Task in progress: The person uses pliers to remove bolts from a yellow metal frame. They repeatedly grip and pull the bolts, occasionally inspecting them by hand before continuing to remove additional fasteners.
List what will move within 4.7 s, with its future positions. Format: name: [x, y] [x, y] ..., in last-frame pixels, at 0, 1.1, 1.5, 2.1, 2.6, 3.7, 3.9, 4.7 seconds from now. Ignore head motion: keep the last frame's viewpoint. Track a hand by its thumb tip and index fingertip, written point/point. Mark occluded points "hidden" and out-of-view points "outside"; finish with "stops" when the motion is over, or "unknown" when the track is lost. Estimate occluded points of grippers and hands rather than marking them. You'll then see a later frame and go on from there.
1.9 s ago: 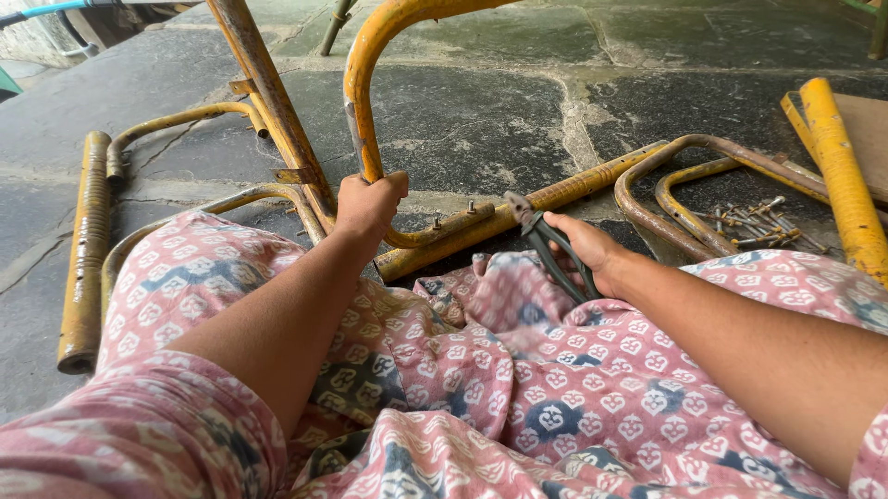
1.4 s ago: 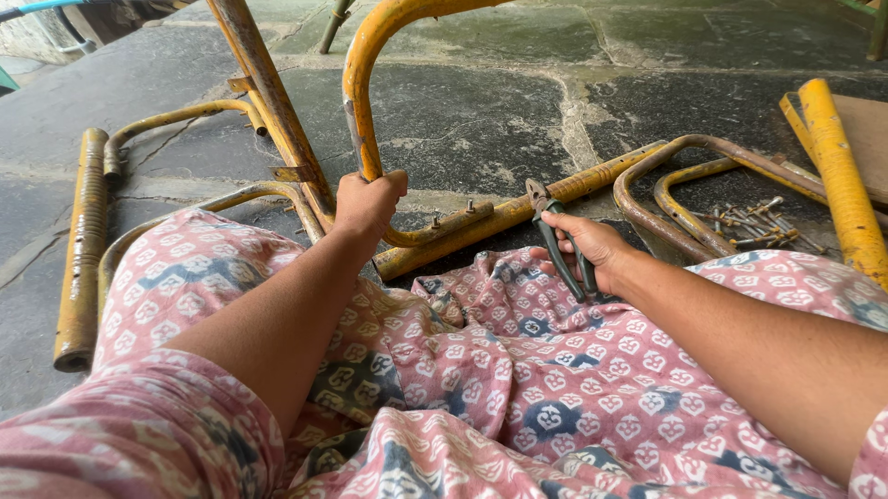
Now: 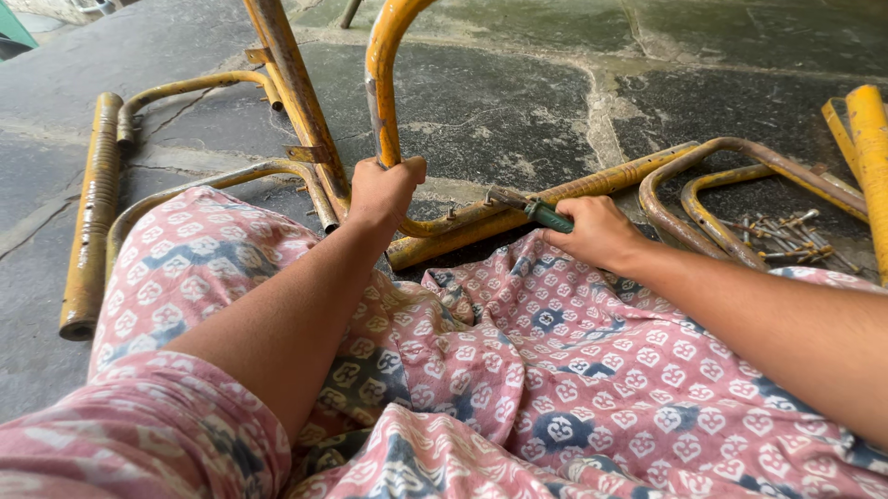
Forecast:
green-handled pliers: [541, 212] [531, 211] [534, 206] [535, 202] [537, 203] [527, 260] [524, 261] [557, 247]
right hand: [543, 234]/[565, 234] [557, 245]/[536, 209] [566, 229]/[544, 199] [564, 227]/[533, 185] [570, 225]/[536, 180] [560, 270]/[563, 263] [551, 278]/[563, 271] [575, 242]/[581, 263]

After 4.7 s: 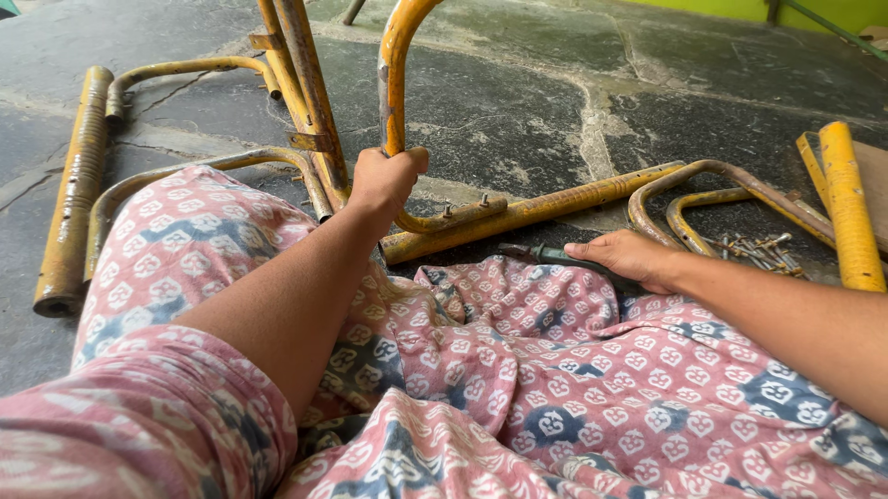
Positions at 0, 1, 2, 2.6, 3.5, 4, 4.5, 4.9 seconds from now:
green-handled pliers: [551, 255] [539, 207] [536, 205] [534, 213] [543, 216] [545, 207] [531, 204] [532, 204]
right hand: [569, 251]/[573, 272] [563, 237]/[561, 220] [571, 235]/[535, 177] [578, 238]/[542, 197] [586, 234]/[556, 210] [591, 238]/[555, 205] [577, 220]/[536, 196] [575, 213]/[527, 191]

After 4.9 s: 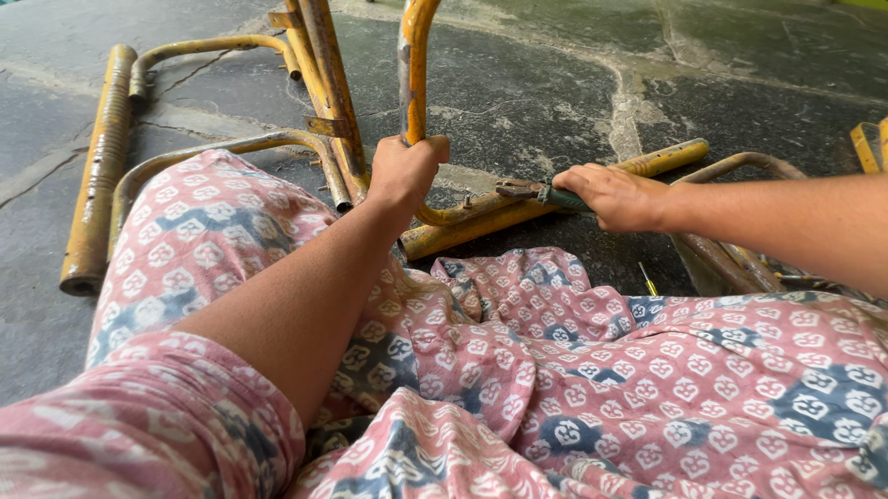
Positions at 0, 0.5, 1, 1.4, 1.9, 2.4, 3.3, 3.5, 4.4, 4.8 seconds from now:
green-handled pliers: [554, 195] [554, 192] [551, 194] [551, 198] [551, 205] [536, 217] [537, 205] [564, 190] [557, 195] [578, 178]
yellow U-shaped tube bolted to a straight pipe: [465, 212] [467, 212] [465, 211] [465, 213] [467, 213] [466, 216] [454, 216] [461, 216] [457, 206] [444, 206]
left hand: [442, 150]/[435, 164] [443, 149]/[435, 163] [443, 152]/[435, 165] [442, 153]/[434, 165] [446, 152]/[434, 172] [442, 154]/[435, 173] [439, 155]/[430, 171] [438, 152]/[430, 169] [424, 143]/[415, 155] [405, 143]/[391, 149]
right hand: [600, 206]/[548, 182] [602, 205]/[574, 190] [601, 201]/[570, 191] [595, 214]/[563, 195] [597, 239]/[570, 213] [567, 245]/[559, 229] [572, 232]/[557, 206] [599, 213]/[582, 186] [585, 212]/[569, 194] [586, 219]/[581, 209]

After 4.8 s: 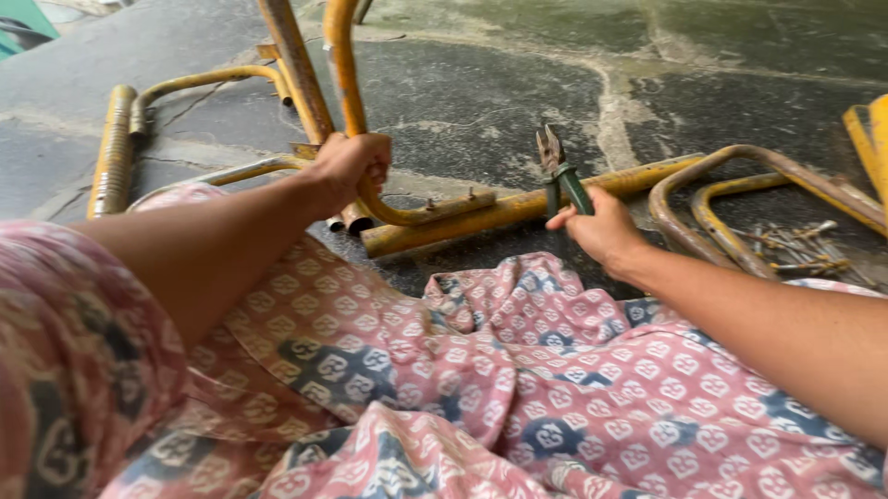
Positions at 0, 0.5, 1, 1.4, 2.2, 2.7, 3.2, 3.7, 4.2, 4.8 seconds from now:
green-handled pliers: [562, 177] [527, 209] [509, 182] [499, 178] [500, 180] [501, 189] [499, 181] [502, 186] [504, 175] [504, 178]
yellow U-shaped tube bolted to a straight pipe: [430, 213] [411, 218] [416, 209] stops
left hand: [388, 154]/[374, 161] [369, 163]/[360, 171] [374, 160]/[364, 174] [373, 158]/[365, 172] stops
right hand: [573, 217]/[567, 208] [556, 243]/[544, 226] [551, 198]/[533, 186] [536, 185]/[525, 175] [530, 185]/[488, 168] [526, 194]/[489, 169] [529, 183]/[507, 173] [538, 202]/[500, 180] [538, 177]/[509, 169] [547, 179]/[491, 158]

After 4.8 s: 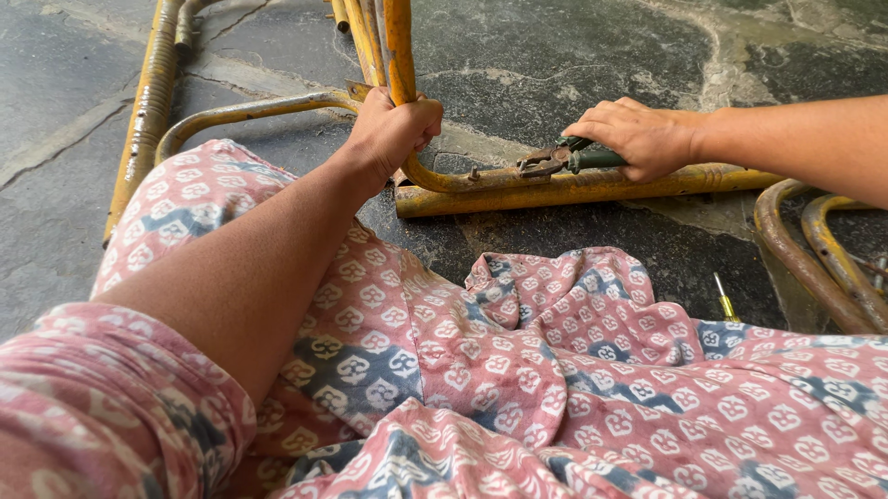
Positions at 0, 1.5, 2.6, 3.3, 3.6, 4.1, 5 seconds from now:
green-handled pliers: [574, 157] [583, 265] [636, 239] [601, 199] [596, 195] [591, 183] [593, 188]
yellow U-shaped tube bolted to a straight pipe: [473, 183] [483, 206] stops
left hand: [436, 118]/[422, 133] [461, 140]/[450, 158] [449, 140]/[436, 156] stops
right hand: [626, 164]/[563, 132] [623, 286]/[608, 256] [637, 226]/[619, 251] [604, 233]/[634, 221] [610, 227]/[632, 210] [623, 210]/[584, 158] [636, 203]/[607, 170]

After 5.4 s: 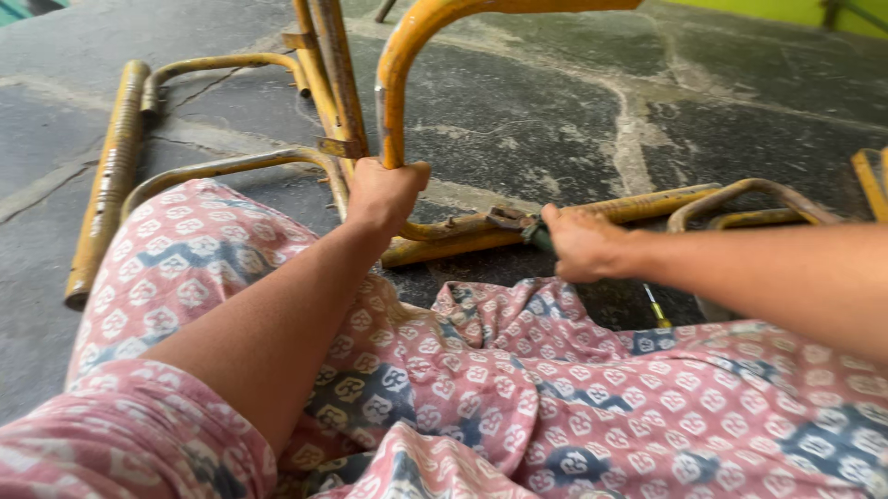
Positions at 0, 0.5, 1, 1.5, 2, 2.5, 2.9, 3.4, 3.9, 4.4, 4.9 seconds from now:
green-handled pliers: [537, 231] [545, 238] [553, 222] [552, 218] [542, 243] [538, 247] [546, 253] [543, 252] [538, 247] [548, 226] [545, 223]
right hand: [568, 260]/[558, 224] [570, 274]/[566, 226] [585, 246]/[572, 204] [592, 225]/[574, 216] [551, 266]/[558, 256] [546, 284]/[555, 266] [569, 271]/[582, 257] [554, 275]/[562, 271] [532, 287]/[551, 273] [564, 252]/[569, 238] [565, 249]/[561, 222]

